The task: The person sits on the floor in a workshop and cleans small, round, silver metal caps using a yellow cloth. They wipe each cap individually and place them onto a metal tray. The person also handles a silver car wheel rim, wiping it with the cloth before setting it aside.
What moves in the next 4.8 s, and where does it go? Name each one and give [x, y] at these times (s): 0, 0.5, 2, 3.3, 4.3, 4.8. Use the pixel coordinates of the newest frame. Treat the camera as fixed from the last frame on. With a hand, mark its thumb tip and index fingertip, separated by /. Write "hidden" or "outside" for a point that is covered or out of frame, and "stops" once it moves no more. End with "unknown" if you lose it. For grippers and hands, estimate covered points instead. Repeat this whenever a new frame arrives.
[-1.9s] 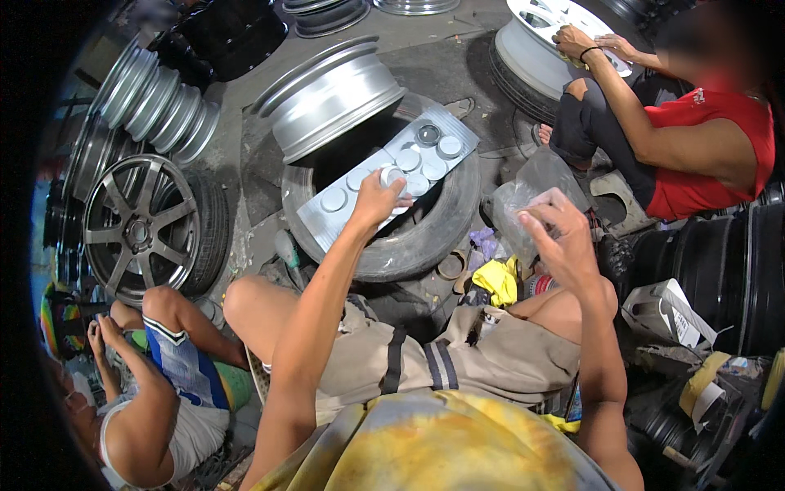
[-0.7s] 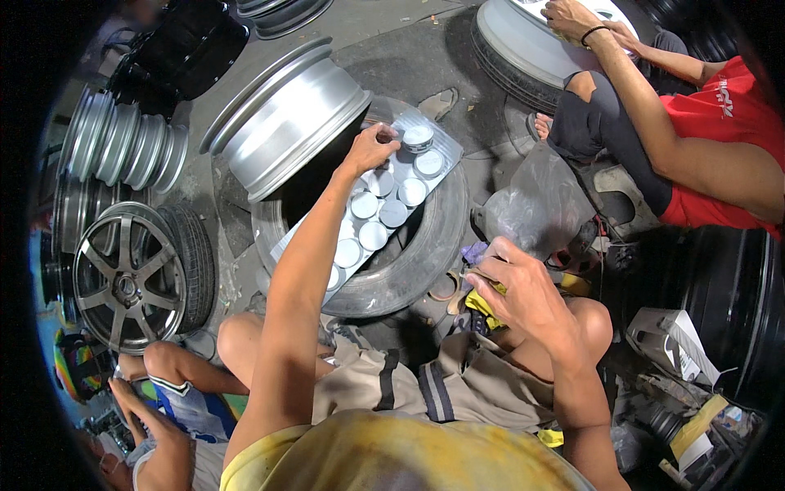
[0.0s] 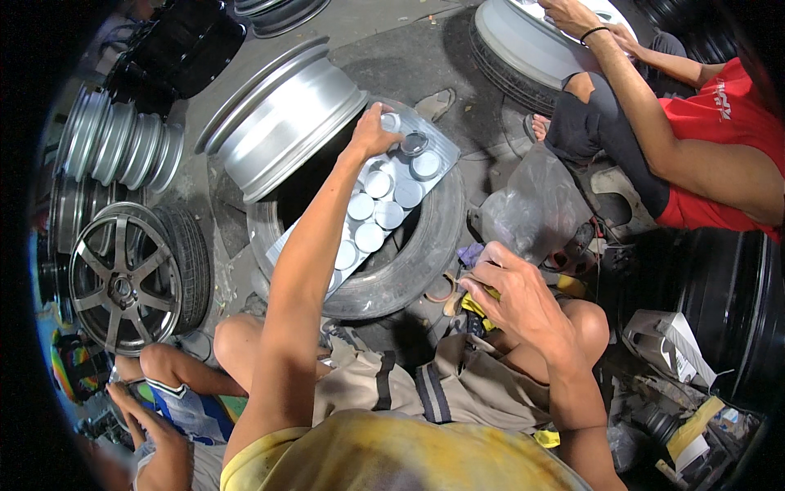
round silver center cap: [389, 123] [396, 139] stops
round silver center cap: [426, 164] [426, 164] [427, 158] [374, 368] [352, 348] [344, 345]
small piece of sandpaper: [466, 274] [467, 273] [466, 272] [389, 330] [375, 356] [374, 347]
left hand: [408, 142]/[392, 115] [409, 145]/[403, 132] [423, 172]/[436, 156] [338, 297]/[411, 319] [344, 306]/[376, 310] [333, 306]/[362, 301]
right hand: [471, 286]/[478, 281] [470, 287]/[476, 283] [467, 284]/[473, 276] [404, 346]/[386, 336] [384, 366]/[369, 355] [379, 354]/[372, 341]

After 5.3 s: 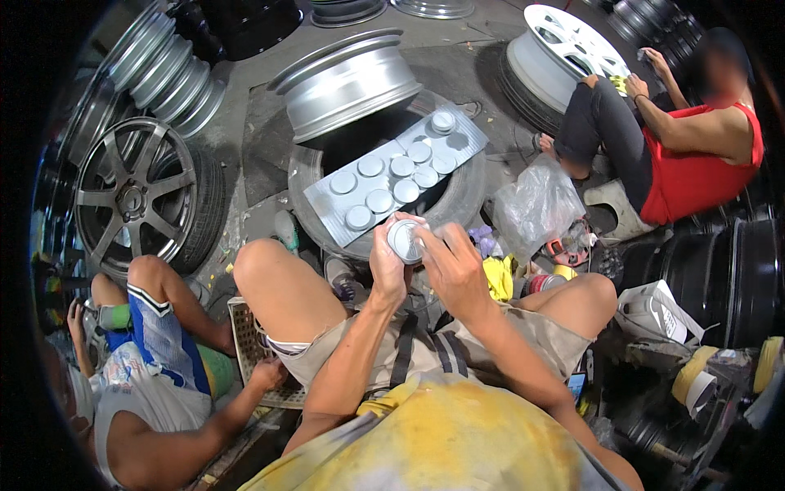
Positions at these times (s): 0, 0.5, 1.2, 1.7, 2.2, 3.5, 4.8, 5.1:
round silver center cap: [406, 241] [418, 243] [416, 246] [414, 245] [407, 247] [432, 237] [440, 240] [445, 237]
small piece of sandpaper: [421, 231] [434, 257] [424, 232] [411, 240] [417, 229] [446, 231] [470, 242] [465, 229]
left hand: [388, 221]/[418, 224] [408, 222]/[433, 232] [378, 211]/[422, 229] [377, 215]/[421, 234] [379, 212]/[418, 228] [441, 247]/[433, 239] [449, 253]/[443, 238] [451, 247]/[440, 242]
right hand: [430, 255]/[423, 232] [443, 278]/[430, 257] [435, 240]/[433, 224] [416, 250]/[412, 235] [426, 244]/[425, 229] [452, 242]/[446, 226] [458, 245]/[458, 243] [457, 245]/[457, 228]

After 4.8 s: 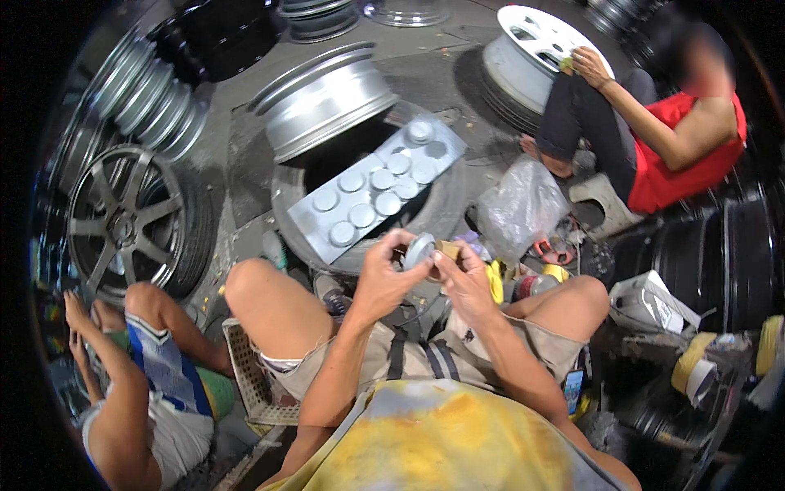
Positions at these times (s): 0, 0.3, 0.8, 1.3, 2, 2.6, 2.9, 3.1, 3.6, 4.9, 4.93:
small piece of sandpaper: [449, 250] [442, 239] [428, 255] [438, 246] [430, 248] [458, 244] [437, 245] [431, 244] [441, 236] [453, 231] [448, 234]
left hand: [429, 263]/[422, 249] [430, 257]/[419, 254] [430, 261]/[414, 262] [428, 262]/[417, 258] [428, 261]/[421, 254] [437, 249]/[429, 248] [429, 254]/[416, 251] [428, 258]/[416, 257] [428, 251]/[417, 254] [434, 254]/[425, 248] [433, 255]/[424, 249]
right hand: [438, 254]/[438, 252] [436, 255]/[434, 239] [441, 260]/[436, 246] [434, 263]/[432, 239] [435, 262]/[434, 247] [451, 249]/[447, 238] [441, 256]/[436, 238] [439, 254]/[432, 240] [439, 246]/[437, 234] [448, 244]/[445, 225] [449, 243]/[446, 219]

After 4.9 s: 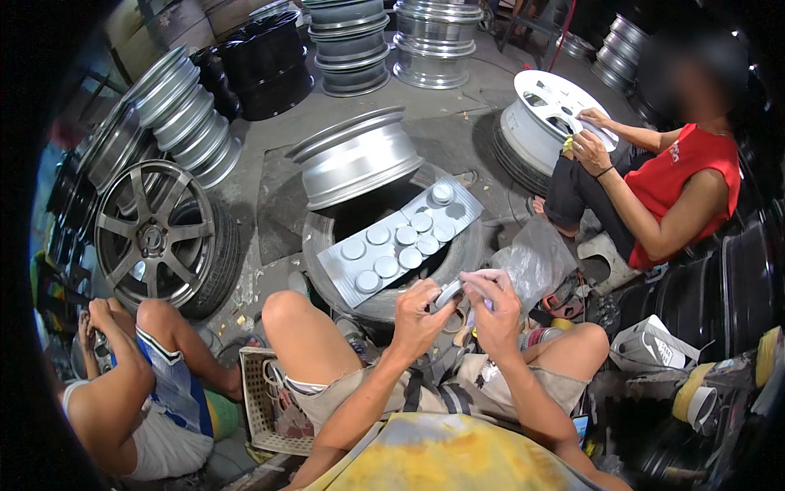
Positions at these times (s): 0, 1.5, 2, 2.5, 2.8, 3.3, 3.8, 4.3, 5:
round silver center cap: [448, 293] [445, 296] [459, 300] [461, 298] [461, 304] [469, 302] [461, 297] [464, 294] [470, 307]
small piece of sandpaper: [469, 284] [472, 295] [479, 290] [488, 296] [473, 297] [486, 293] [477, 290] [487, 289] [477, 295]
left hand: [454, 302]/[446, 297] [459, 299]/[454, 282] [464, 305]/[457, 301] [469, 303]/[463, 297] [466, 310]/[454, 293] [472, 305]/[466, 299] [468, 304]/[456, 296] [465, 303]/[461, 295] [468, 314]/[459, 307]
right hand: [469, 291]/[467, 270] [473, 298]/[460, 294] [483, 295]/[476, 286] [480, 302]/[469, 301] [477, 301]/[473, 290] [489, 301]/[486, 285] [481, 299]/[475, 286] [487, 291]/[482, 286] [483, 302]/[476, 289]

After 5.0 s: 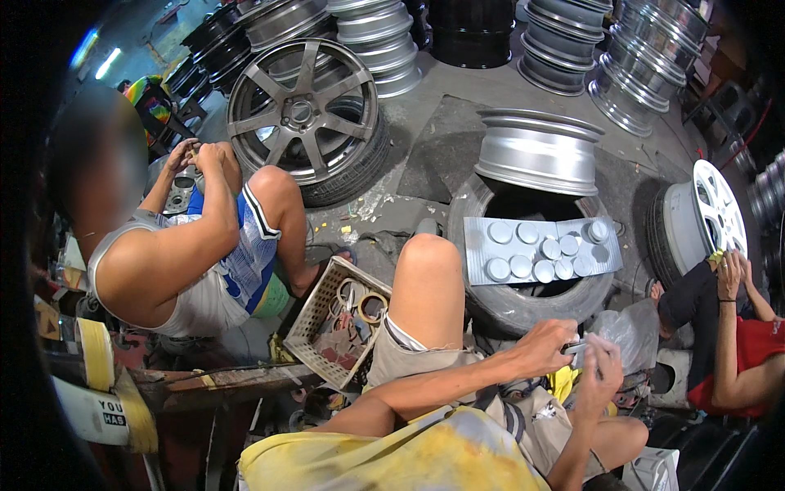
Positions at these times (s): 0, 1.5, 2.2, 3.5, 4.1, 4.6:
round silver center cap: [575, 349] [596, 337] [598, 357] [581, 326] [573, 319] [567, 325]
small piece of sandpaper: [589, 342] [597, 355] [612, 351] [597, 332] [585, 332] [582, 329]
left hand: [569, 353]/[566, 343] [586, 336]/[591, 339] [588, 361]/[587, 362] [569, 317]/[575, 316] [563, 311]/[570, 313] [555, 307]/[568, 310]
right hand: [589, 352]/[591, 337] [590, 364]/[596, 350] [612, 358]/[616, 345] [589, 343]/[600, 329] [577, 348]/[589, 331] [570, 359]/[583, 331]

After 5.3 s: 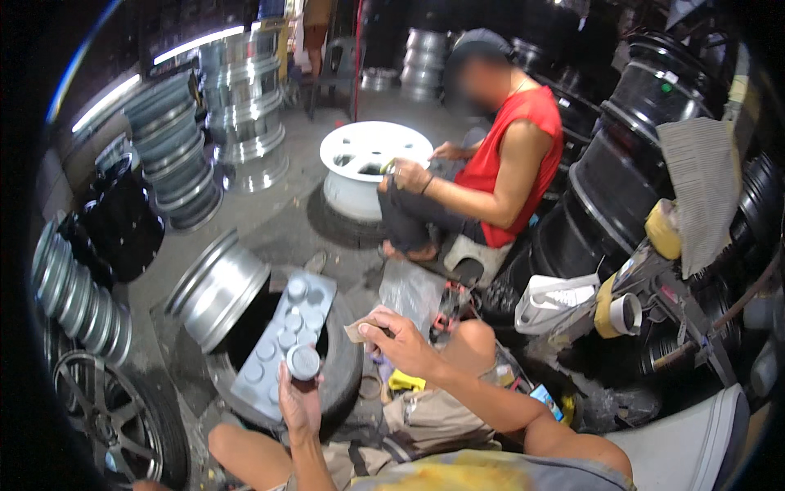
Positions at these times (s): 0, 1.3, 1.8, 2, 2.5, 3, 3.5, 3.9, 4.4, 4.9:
round silver center cap: [303, 361] [307, 347] [284, 346] [285, 352] [281, 353] [287, 352] [178, 330] hidden [246, 312] [241, 325]
small piece of sandpaper: [356, 331] [308, 335] [304, 343] [290, 346] [290, 348] [286, 365] [296, 348] [303, 346] [234, 314] [244, 332]
left hand: [281, 363]/[297, 348] [283, 318]/[315, 338] [252, 325]/[290, 332] [252, 329]/[294, 338] [248, 331]/[288, 340] [252, 332]/[299, 342] [174, 318]/[178, 316] unknown
right hand: [362, 328]/[354, 330] [317, 350]/[304, 330] [315, 352]/[302, 339] [302, 353]/[290, 342] [300, 355]/[289, 344] [297, 374]/[280, 361] [306, 354]/[293, 346] [310, 349]/[298, 342] [239, 326]/[232, 315] [255, 343]/[238, 333]

